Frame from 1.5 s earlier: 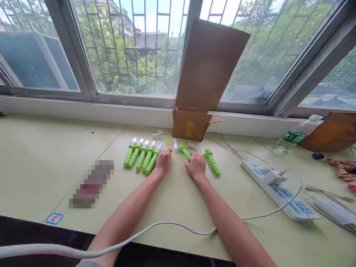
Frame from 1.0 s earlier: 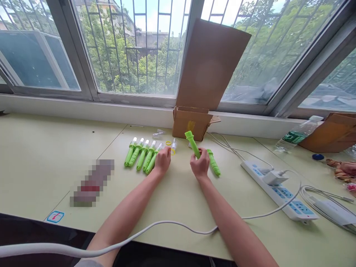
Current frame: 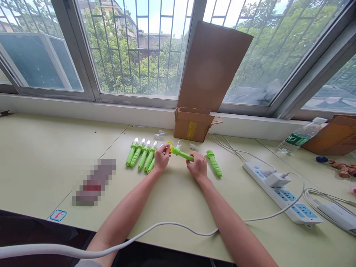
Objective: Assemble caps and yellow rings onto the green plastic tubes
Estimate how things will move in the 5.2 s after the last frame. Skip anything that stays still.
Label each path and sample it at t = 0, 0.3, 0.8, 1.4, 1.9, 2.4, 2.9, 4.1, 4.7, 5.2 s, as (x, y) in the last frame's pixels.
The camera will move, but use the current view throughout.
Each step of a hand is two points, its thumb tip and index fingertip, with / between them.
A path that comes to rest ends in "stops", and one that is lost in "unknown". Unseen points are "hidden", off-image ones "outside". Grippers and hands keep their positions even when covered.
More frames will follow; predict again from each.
yellow ring: (171, 148) (172, 151) (172, 151) (173, 150) (179, 153) (178, 153) (178, 154) (180, 154) (180, 152) (182, 150)
left hand: (170, 148)/(171, 146) (172, 149)/(174, 149) (171, 148)/(174, 149) (177, 153)/(177, 150) (181, 157)/(184, 150) (182, 156)/(179, 152) (182, 157)/(177, 156) (181, 158)/(180, 157) stops
right hand: (189, 160)/(190, 159) (189, 160)/(189, 160) (187, 161)/(187, 160) (181, 161)/(182, 155) (184, 161)/(180, 150) (184, 161)/(180, 149) (184, 162)/(179, 150) (185, 162)/(181, 151) (185, 160)/(182, 149) (186, 159)/(185, 147)

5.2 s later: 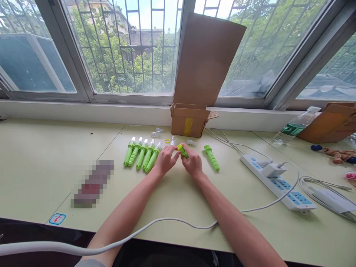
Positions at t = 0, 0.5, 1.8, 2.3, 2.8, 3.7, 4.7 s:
green plastic tube: (184, 153) (185, 153) (185, 161) (184, 163) (184, 163) (181, 155) (183, 161)
right hand: (184, 155)/(182, 144) (183, 154)/(184, 142) (177, 155)/(178, 145) (178, 157)/(175, 151) (178, 157)/(175, 153) (176, 157)/(176, 154) (177, 155)/(179, 160)

